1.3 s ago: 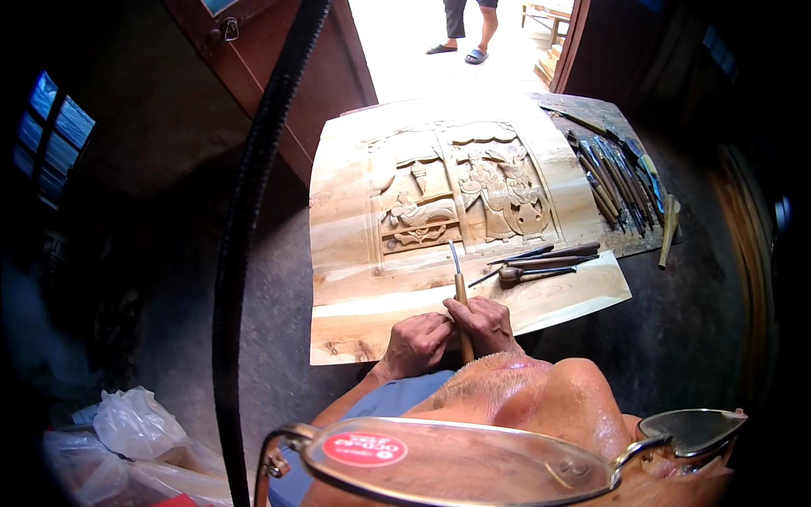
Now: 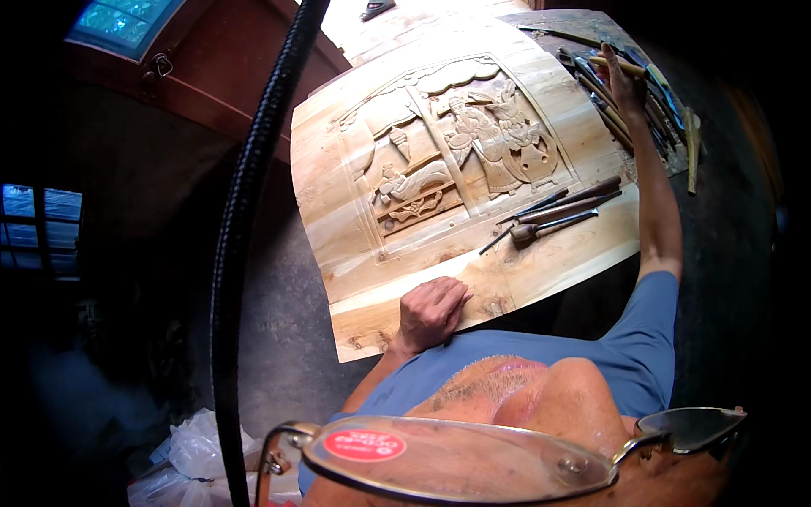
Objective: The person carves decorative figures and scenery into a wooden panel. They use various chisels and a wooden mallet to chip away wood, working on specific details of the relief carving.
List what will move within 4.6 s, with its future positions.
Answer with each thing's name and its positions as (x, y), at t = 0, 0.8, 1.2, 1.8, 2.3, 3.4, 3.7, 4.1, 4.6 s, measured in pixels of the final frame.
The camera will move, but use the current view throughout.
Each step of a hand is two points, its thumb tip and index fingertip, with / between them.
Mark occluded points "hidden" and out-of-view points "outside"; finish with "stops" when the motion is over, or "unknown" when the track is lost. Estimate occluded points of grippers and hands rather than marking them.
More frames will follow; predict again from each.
wooden-handled carving chisel: (615, 65) (584, 70) (526, 136) (501, 188) (506, 185) (518, 172) stops
left hand: (468, 294)/(464, 287) (467, 287)/(462, 285) (464, 297)/(469, 282) (478, 257)/(462, 207) (495, 225)/(474, 174) (508, 223)/(485, 166) (497, 216)/(481, 166) stops
right hand: (604, 50)/(599, 59) (565, 59)/(562, 56) (518, 128)/(509, 121) (501, 186)/(482, 181) (508, 184)/(491, 182) (519, 173)/(500, 169) (514, 176)/(496, 174) stops

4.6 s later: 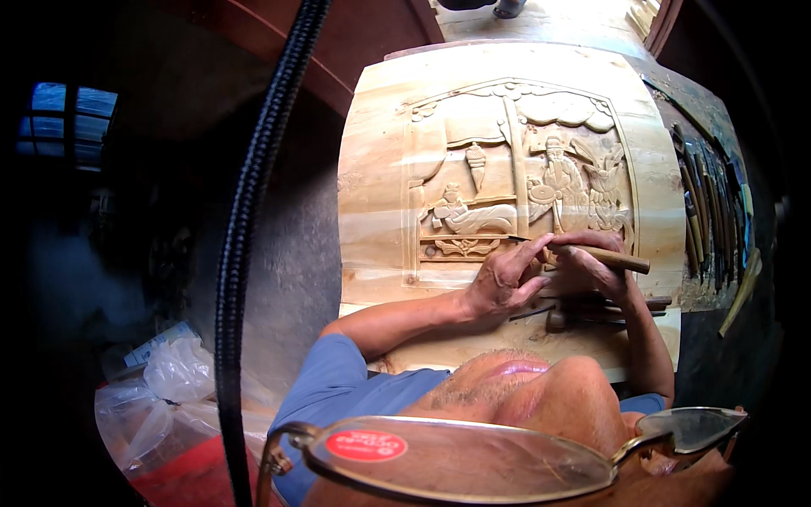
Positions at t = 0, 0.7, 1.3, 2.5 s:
left hand: (540, 280)/(553, 232) (542, 280)/(554, 232) (541, 283)/(552, 233) (547, 306)/(553, 241)

